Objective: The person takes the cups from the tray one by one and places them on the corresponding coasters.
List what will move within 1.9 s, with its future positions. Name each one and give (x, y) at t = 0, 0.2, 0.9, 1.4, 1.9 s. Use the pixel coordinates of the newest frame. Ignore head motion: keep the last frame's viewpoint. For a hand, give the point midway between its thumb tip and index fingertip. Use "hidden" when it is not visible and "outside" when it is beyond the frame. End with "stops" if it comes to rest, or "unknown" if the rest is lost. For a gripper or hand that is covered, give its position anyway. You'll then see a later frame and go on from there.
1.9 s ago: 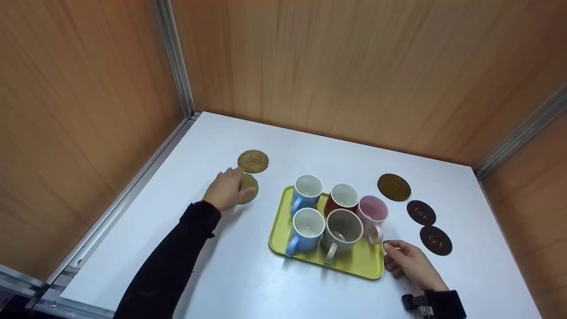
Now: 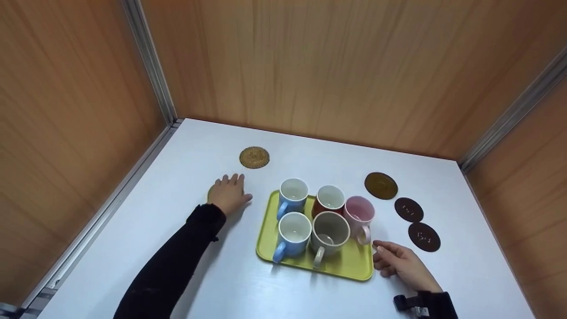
olive green round coaster: (220, 192) (226, 194) (234, 193) (250, 190) (268, 179)
left hand: (242, 186) (228, 199) (235, 206) (249, 201) (260, 194)

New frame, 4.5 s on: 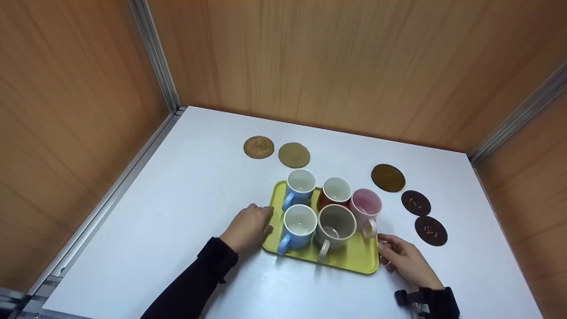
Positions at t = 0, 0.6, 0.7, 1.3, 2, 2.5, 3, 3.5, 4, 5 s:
brown round coaster: (388, 178) (388, 178) (388, 178) (388, 178) (388, 178) (388, 178) (388, 178) (388, 178) (388, 178) (374, 173)
left hand: (268, 222) (266, 223) (266, 223) (268, 225) (269, 228) (269, 230) (276, 208) (287, 203) (281, 202) (278, 207)
right hand: (373, 241) (373, 240) (374, 239) (374, 238) (371, 239) (364, 238) (361, 240) (361, 239) (362, 240) (370, 178)

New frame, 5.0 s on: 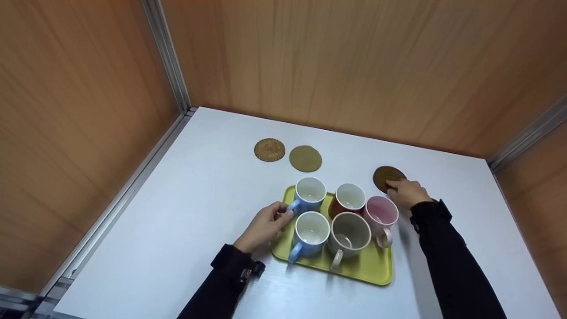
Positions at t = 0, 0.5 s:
brown round coaster: (389, 179) (349, 172)
right hand: (384, 185) (372, 176)

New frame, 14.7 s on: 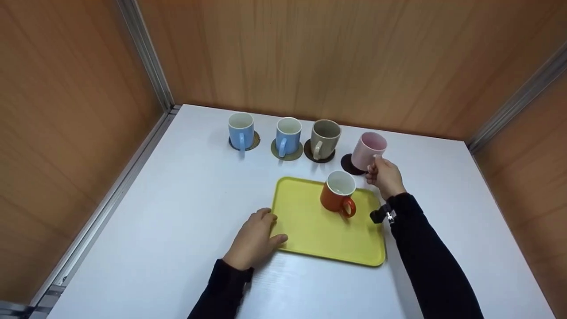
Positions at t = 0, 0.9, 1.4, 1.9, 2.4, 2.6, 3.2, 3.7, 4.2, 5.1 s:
red mug with white inside: (338, 191) (338, 191) (338, 191) (339, 192) (358, 194) (367, 185) (360, 175) (361, 175) (385, 167) (409, 154)
right hand: (369, 163) (359, 169) (354, 201) (346, 207) (368, 207) (373, 201) (368, 190) (370, 189) (393, 181) (412, 164)

